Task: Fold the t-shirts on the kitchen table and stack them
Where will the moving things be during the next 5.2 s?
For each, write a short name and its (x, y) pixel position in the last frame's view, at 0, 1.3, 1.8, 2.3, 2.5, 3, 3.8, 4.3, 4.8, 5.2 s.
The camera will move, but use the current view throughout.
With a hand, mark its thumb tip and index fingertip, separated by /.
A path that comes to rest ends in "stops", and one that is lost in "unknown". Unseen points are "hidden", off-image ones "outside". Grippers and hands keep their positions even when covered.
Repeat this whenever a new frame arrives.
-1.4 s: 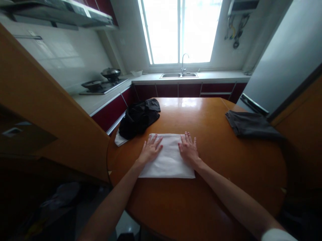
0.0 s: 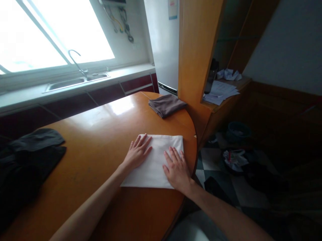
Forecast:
white folded t-shirt: (156, 161) (144, 158) (143, 138) (159, 127) (164, 107) (166, 104) stops
left hand: (150, 147)/(151, 137) (159, 150)/(149, 134) (141, 123)/(139, 108) (140, 116)/(140, 105) (146, 104)/(143, 95) (157, 105)/(149, 99) (159, 114)/(156, 109) (118, 145)/(116, 139) (107, 166)/(103, 159) (100, 167)/(99, 161)
right hand: (163, 166)/(164, 152) (163, 136)/(155, 146) (165, 135)/(160, 139) (178, 120)/(177, 118) (178, 94)/(178, 90) (172, 95)/(172, 91) (168, 99)/(169, 97) (151, 111)/(150, 108) (124, 153)/(123, 147) (125, 153)/(124, 148)

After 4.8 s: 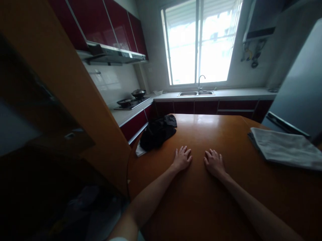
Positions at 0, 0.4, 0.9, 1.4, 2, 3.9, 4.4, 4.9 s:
black Nike t-shirt: (158, 131) (158, 131) (159, 131) (175, 140) (192, 146) (208, 161) (200, 140) (198, 123)
left hand: (192, 157)/(191, 150) (188, 154)/(189, 149) (161, 143)/(163, 139) (199, 164)/(204, 164) (194, 163)/(196, 160) (172, 135)/(171, 133) (167, 115)/(167, 115) (163, 102)/(163, 100)
right hand: (205, 157)/(205, 152) (206, 158)/(205, 153) (206, 158)/(206, 153) (211, 152)/(210, 146) (218, 149)/(219, 156) (260, 170)/(254, 168) (243, 119)/(238, 118) (271, 91)/(266, 86)

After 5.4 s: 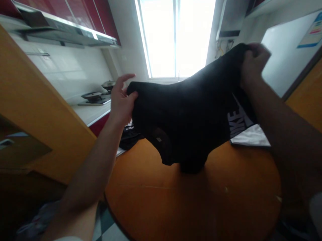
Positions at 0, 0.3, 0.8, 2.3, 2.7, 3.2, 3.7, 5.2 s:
black Nike t-shirt: (190, 117) (184, 131) (183, 144) (185, 157) (187, 173) (185, 167) (187, 157) (187, 157)
left hand: (138, 93)/(136, 81) (140, 117)/(140, 109) (148, 146)/(150, 140) (160, 175)/(163, 163) (159, 141)/(162, 137) (159, 122)/(157, 120) (173, 126)/(170, 123) (179, 152)/(182, 141)
right hand: (246, 51)/(239, 52) (186, 89)/(188, 84) (182, 145)/(177, 142) (214, 193)/(208, 174) (216, 171)/(211, 164) (214, 179)/(208, 170) (215, 176)/(215, 162) (196, 151)/(193, 144)

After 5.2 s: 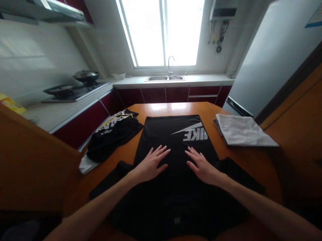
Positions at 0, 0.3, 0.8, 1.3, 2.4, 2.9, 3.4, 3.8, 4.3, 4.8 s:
black Nike t-shirt: (176, 171) (176, 171) (173, 169) (172, 178) (174, 170) (175, 169) (179, 175) (179, 181) (177, 173) (177, 173)
left hand: (166, 164)/(170, 149) (166, 200)/(172, 181) (181, 191)/(184, 178) (180, 191)/(185, 180) (178, 189)/(183, 178) (104, 181)/(97, 176) (103, 186)/(100, 189) (141, 171)/(144, 169) (154, 181)/(153, 165) (155, 186)/(157, 169)
right hand: (188, 161)/(184, 150) (198, 198)/(193, 180) (250, 178)/(253, 173) (235, 174)/(235, 171) (202, 174)/(203, 160) (216, 169)/(213, 163) (216, 170)/(214, 166) (216, 171)/(213, 167) (204, 175)/(204, 161) (207, 175)/(206, 162)

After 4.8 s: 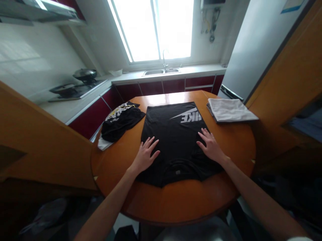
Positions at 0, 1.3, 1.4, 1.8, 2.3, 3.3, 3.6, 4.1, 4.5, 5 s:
black Nike t-shirt: (175, 141) (176, 144) (177, 147) (178, 159) (175, 141) (175, 137) stops
left hand: (159, 151)/(159, 141) (135, 183)/(145, 180) (134, 188)/(144, 187) (127, 192)/(133, 191) (143, 144)/(143, 143) (145, 138)/(144, 136) (152, 141)/(152, 134) (151, 152)/(151, 143) (139, 167)/(146, 162) (135, 167)/(142, 165)
right hand: (198, 141)/(198, 134) (224, 171)/(219, 172) (228, 175)/(222, 176) (231, 166)/(228, 168) (203, 133)/(202, 133) (200, 127)/(200, 127) (196, 131)/(195, 127) (199, 138)/(198, 132) (214, 154)/(208, 150) (220, 154)/(215, 154)

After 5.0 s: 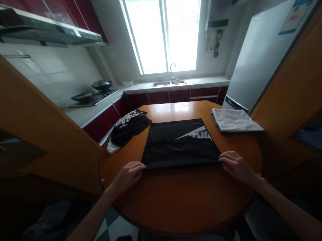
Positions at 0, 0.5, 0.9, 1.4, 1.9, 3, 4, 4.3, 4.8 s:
black Nike t-shirt: (180, 144) (181, 169) (181, 163) (181, 160) stops
left hand: (140, 171)/(146, 169) (130, 170)/(136, 168) (145, 150)/(147, 149) (147, 147)/(148, 147) (178, 162)/(178, 150) (181, 170)/(181, 160) (178, 164)/(179, 158) (174, 160)/(174, 150) (165, 154)/(161, 145)
right hand: (224, 163)/(219, 163) (234, 154)/(231, 155) (210, 139)/(207, 138) (207, 137)/(205, 137) (185, 160)/(185, 149) (188, 160)/(189, 148) (186, 168)/(185, 154) (197, 148)/(197, 140) (203, 144)/(205, 137)

